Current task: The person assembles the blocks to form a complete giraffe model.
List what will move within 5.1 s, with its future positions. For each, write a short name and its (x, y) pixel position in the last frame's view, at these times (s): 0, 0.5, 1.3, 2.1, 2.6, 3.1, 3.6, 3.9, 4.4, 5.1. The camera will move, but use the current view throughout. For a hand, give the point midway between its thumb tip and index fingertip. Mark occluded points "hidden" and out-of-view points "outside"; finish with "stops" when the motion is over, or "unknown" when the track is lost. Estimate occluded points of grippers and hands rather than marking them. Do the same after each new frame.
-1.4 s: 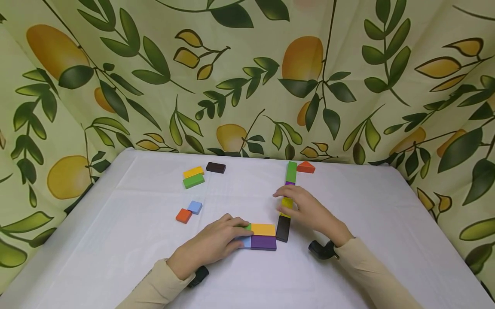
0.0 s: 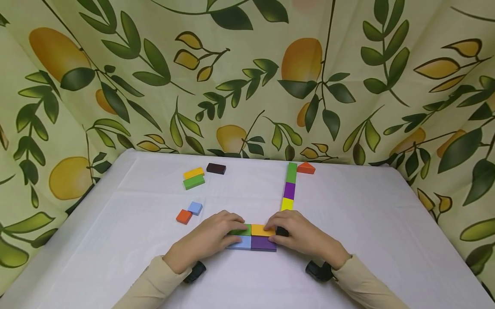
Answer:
green rectangular block: (194, 182) (194, 182) (195, 182) (198, 186) (206, 191) (215, 206) (222, 224) (223, 234) (227, 257) (233, 275)
left hand: (246, 237) (226, 208) (201, 184) (200, 187) (209, 192) (218, 206) (226, 224) (228, 237) (230, 260) (237, 281)

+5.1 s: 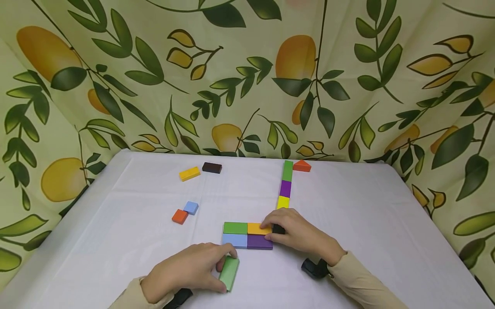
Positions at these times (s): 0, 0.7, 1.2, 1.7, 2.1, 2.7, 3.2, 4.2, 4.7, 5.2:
green rectangular block: (229, 274) (228, 264) stops
yellow-orange rectangular block: (189, 173) (189, 173) (189, 173) (189, 173) (189, 173) (189, 173) (189, 173) (190, 173) (190, 178) (192, 185)
left hand: (233, 280) (229, 270) (228, 269) (227, 268) (227, 252) (216, 218) (204, 195) (188, 176) (189, 180) (196, 187)

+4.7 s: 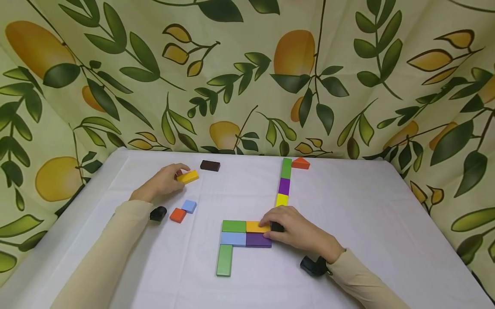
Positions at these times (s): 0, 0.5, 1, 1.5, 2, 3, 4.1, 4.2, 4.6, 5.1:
yellow-orange rectangular block: (188, 177) (190, 183) (200, 187) (212, 197) (222, 214) (246, 256) (252, 276) (255, 275) (261, 271) (265, 268)
left hand: (187, 179) (194, 186) (204, 190) (218, 200) (230, 217) (256, 260) (253, 280) (256, 279) (262, 281) (266, 277)

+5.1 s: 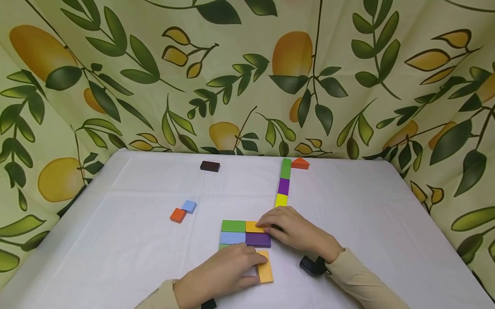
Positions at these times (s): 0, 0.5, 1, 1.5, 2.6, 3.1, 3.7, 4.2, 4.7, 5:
light blue square block: (189, 207) (189, 207) (189, 207) (189, 207) hidden (190, 206) (202, 211) (215, 221) (230, 238) (238, 250)
left hand: (264, 277) (267, 273) (266, 273) (247, 238) (205, 211) (198, 208) (207, 213) (222, 227) (233, 243) (242, 257)

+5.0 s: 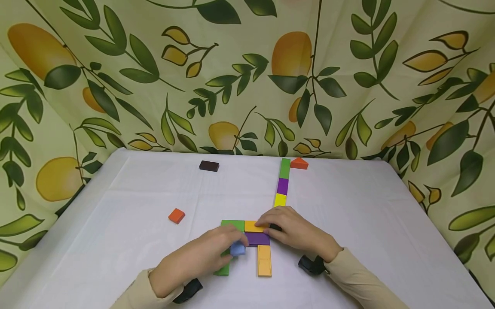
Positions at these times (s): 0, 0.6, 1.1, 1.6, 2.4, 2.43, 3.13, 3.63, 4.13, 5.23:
light blue square block: (237, 249) (253, 282) (258, 300) (265, 293) (266, 287) stops
left hand: (241, 256) (258, 292) outside (266, 299) (268, 296) (269, 296) (265, 296) (265, 288) (229, 228) (183, 220)

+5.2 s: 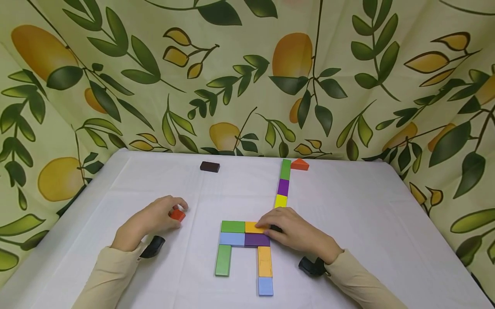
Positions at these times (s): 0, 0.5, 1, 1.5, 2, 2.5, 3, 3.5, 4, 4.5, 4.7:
red-orange square block: (177, 215) (192, 220) (210, 227) (221, 252) (223, 269) (225, 285) (223, 284) stops
left hand: (183, 221) (198, 226) (214, 233) (228, 259) (229, 277) (229, 293) (228, 295) (226, 294) (226, 292) (230, 274) (231, 257)

